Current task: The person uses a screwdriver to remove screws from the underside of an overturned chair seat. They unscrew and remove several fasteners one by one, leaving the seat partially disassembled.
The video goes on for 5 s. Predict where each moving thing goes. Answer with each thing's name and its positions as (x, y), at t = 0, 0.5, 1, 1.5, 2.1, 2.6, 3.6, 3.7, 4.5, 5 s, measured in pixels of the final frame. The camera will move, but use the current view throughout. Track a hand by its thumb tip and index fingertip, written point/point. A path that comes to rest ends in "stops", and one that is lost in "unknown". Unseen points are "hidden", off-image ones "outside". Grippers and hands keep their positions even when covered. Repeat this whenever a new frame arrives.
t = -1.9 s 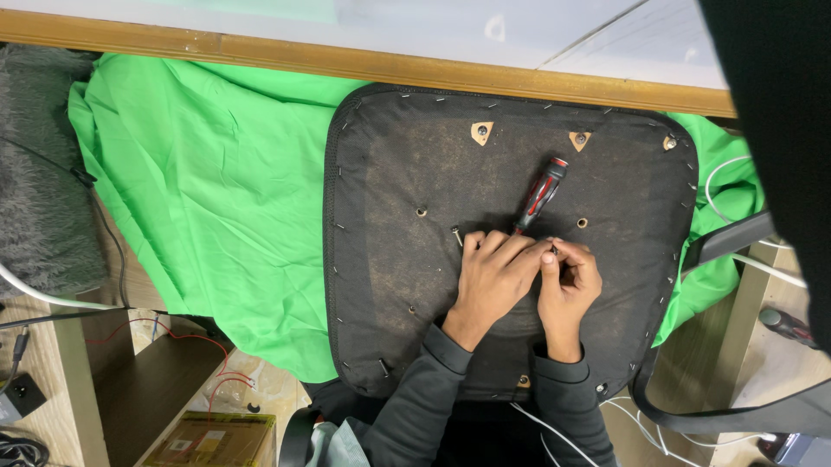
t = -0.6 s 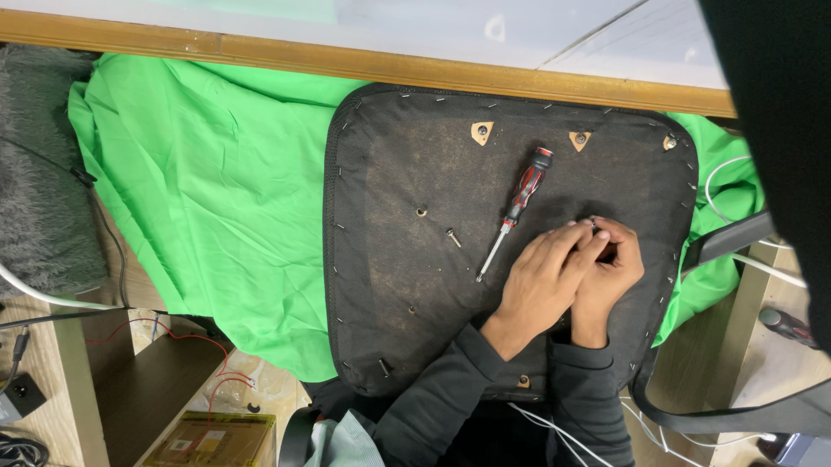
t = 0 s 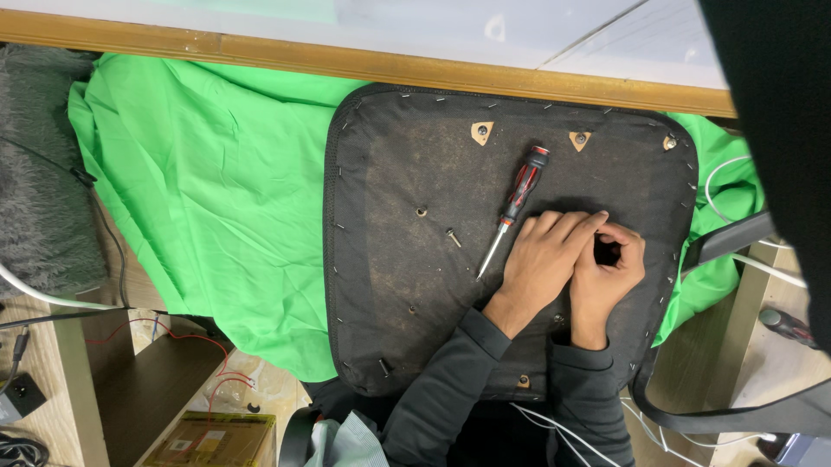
red and black screwdriver: (514, 209) (514, 209) (514, 209) (514, 209) (514, 209) (525, 215) (585, 220) (585, 220) (637, 244) (657, 260)
dark metal screw: hidden hidden hidden hidden (583, 240) (579, 240) (579, 273) (579, 272) (593, 277) (596, 280)
left hand: (584, 242)/(602, 209) (582, 245)/(598, 213) (577, 240)/(589, 217) (572, 240)/(584, 219) (574, 241)/(579, 227) (565, 247)/(567, 236) (578, 277)/(569, 270) (579, 277)/(573, 267) (588, 278)/(601, 264) (591, 284)/(596, 266)
right hand: (586, 228)/(596, 227) (580, 233)/(590, 236) (576, 232)/(591, 231) (573, 232)/(585, 234) (588, 239)/(600, 232) (590, 234)/(599, 231) (560, 227)/(600, 219) (566, 226)/(604, 218) (646, 249)/(686, 240) (673, 268)/(688, 251)

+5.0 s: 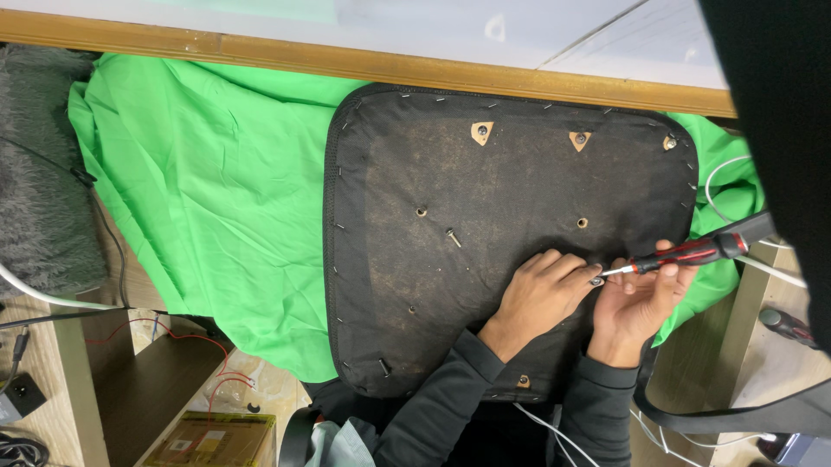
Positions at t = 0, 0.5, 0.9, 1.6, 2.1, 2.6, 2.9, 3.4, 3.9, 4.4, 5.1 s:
red and black screwdriver: (657, 261) (652, 262) (653, 264) (662, 284) (675, 278) (669, 279) (676, 284) (678, 300) (679, 291) (676, 281) (668, 270)
dark metal screw: (596, 280) (589, 273) (588, 270) (578, 252) (587, 228) (587, 230) (590, 234) (591, 241) (592, 237) stops
left hand: (592, 284)/(597, 266) (586, 273)/(592, 260) (583, 271)/(596, 258) (574, 254)/(585, 236) (577, 243)/(587, 222) (579, 241)/(588, 220) (591, 245)/(588, 220) (589, 247)/(589, 220) (592, 244)/(589, 220) (580, 236)/(588, 219) (582, 236)/(587, 219)
right hand: (673, 268)/(688, 251) (647, 287)/(670, 242) (628, 272)/(659, 244) (689, 291)/(696, 261) (658, 259)/(707, 258) (658, 263)/(702, 263) (668, 269)/(715, 271) (661, 278)/(721, 286) (645, 270)/(716, 275) (636, 265)/(723, 262) (631, 259)/(702, 244)

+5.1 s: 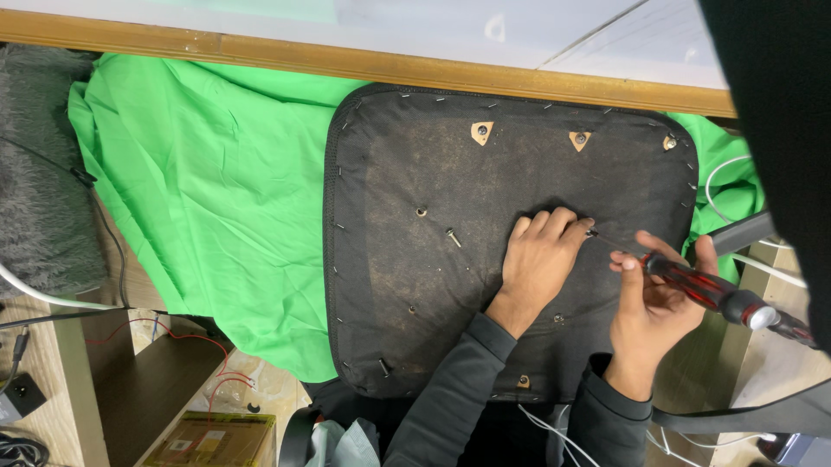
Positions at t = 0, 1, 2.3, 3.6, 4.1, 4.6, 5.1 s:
right hand: (631, 258)/(703, 243) (649, 277)/(707, 265) (642, 273)/(690, 265) (641, 267)/(698, 259) (636, 268)/(702, 263) (643, 276)/(718, 276) (637, 274)/(711, 277)

